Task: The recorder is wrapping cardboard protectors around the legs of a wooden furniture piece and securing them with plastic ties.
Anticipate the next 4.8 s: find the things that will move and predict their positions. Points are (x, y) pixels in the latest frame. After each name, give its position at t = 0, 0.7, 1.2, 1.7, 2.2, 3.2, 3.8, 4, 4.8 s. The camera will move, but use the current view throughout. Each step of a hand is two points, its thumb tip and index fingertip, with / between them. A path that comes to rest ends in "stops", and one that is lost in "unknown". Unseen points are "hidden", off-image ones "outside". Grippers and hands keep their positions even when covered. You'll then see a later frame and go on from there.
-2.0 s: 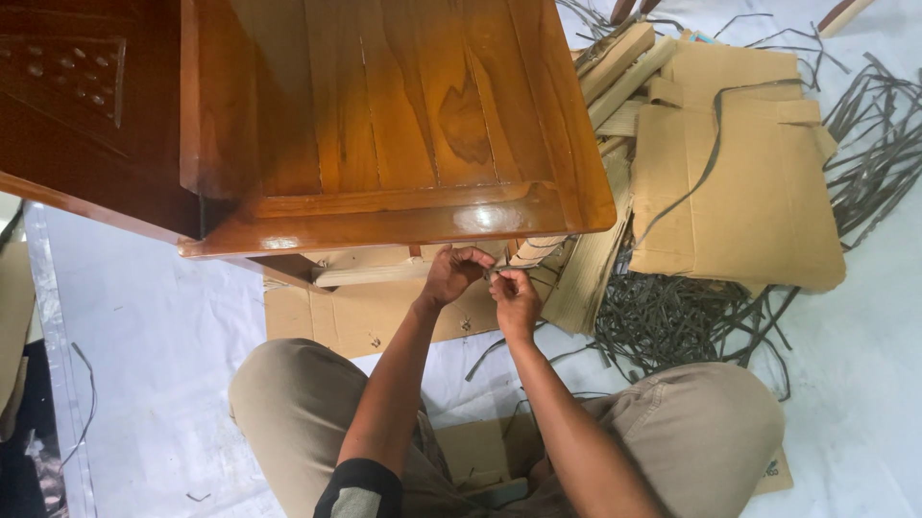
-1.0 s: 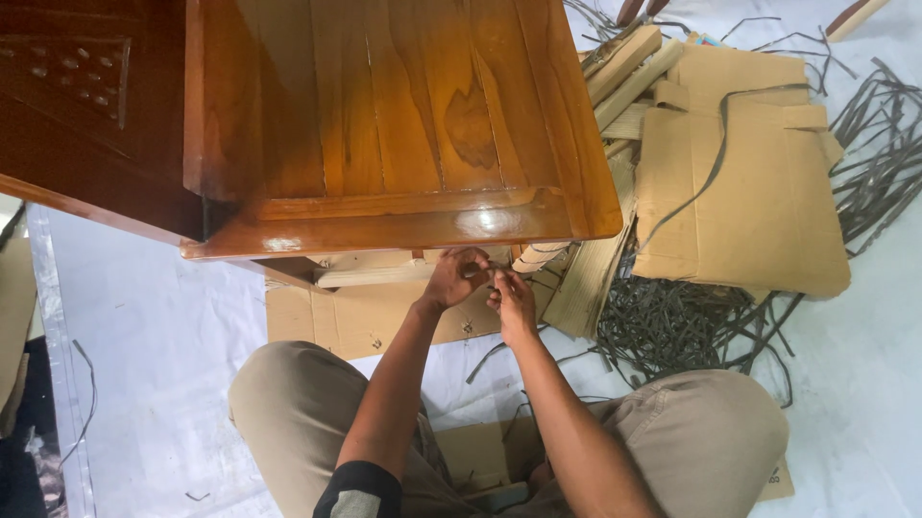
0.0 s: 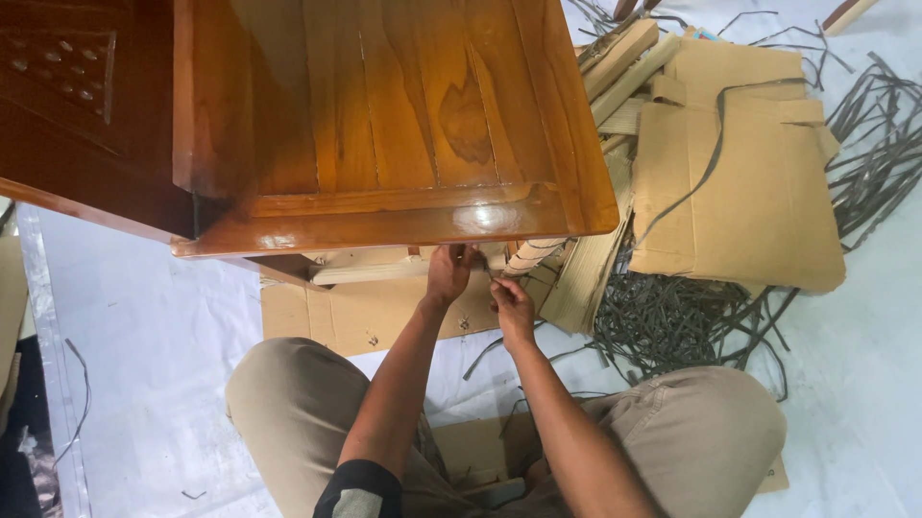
left hand: (476, 245)/(475, 253) (474, 242)/(474, 259) (477, 245)/(474, 252) (480, 252)/(479, 255) (490, 270)/(488, 264) (482, 265)/(484, 261) (485, 268)/(491, 263) (486, 267)/(491, 260) (484, 264)/(487, 257)

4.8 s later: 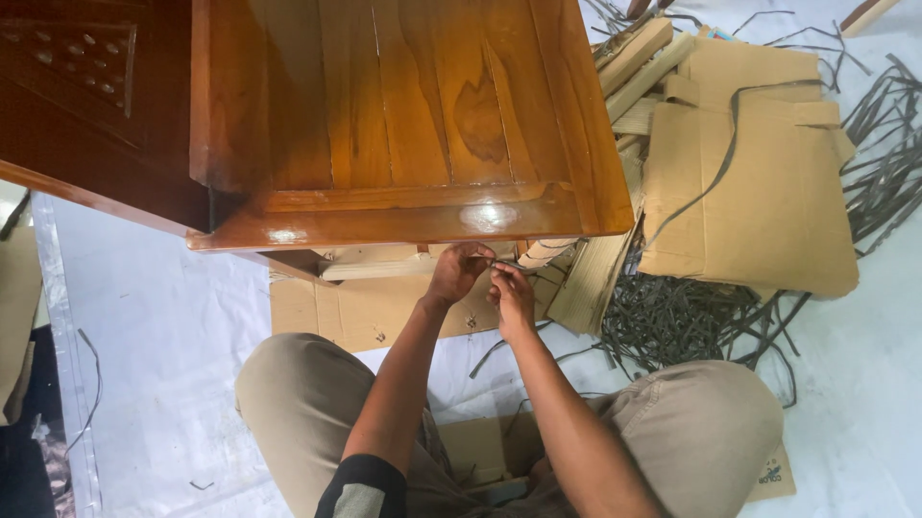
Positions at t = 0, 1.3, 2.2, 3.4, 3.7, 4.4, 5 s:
black plastic tie strip: hidden hidden hidden (569, 347) (573, 351) (557, 327) (487, 325)
left hand: (492, 265)/(496, 258) (487, 254)/(486, 261) (495, 260)/(489, 254) (560, 350)/(563, 346) (547, 363)/(549, 363) (540, 319)/(535, 322) (484, 302)/(486, 305)
right hand: (494, 273)/(497, 264) (493, 282)/(502, 281) (491, 294)/(494, 299) (598, 341)/(597, 336) (601, 338)/(597, 330) (546, 339)/(539, 327) (486, 338)/(487, 338)

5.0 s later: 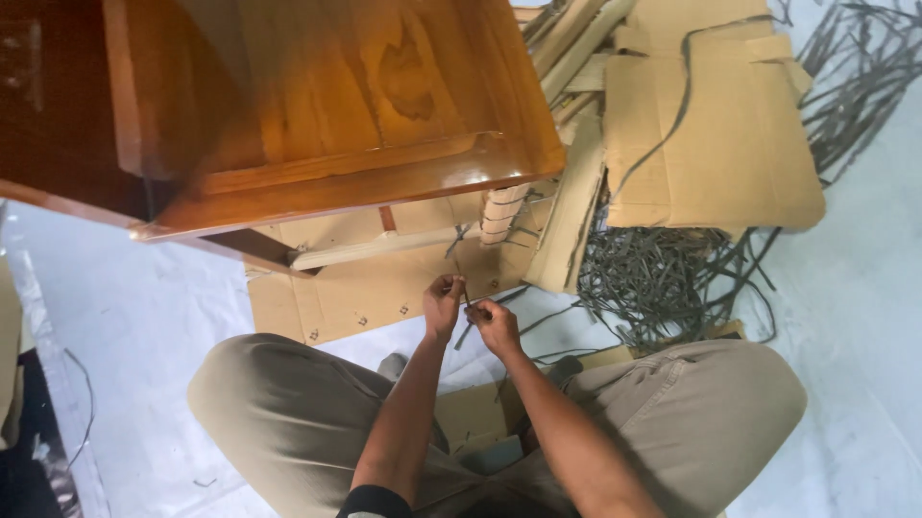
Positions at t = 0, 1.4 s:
black plastic tie strip: (467, 301) (420, 286)
left hand: (461, 277)/(464, 281) (409, 242)/(409, 237)
right hand: (468, 314)/(469, 313) (421, 252)/(425, 252)

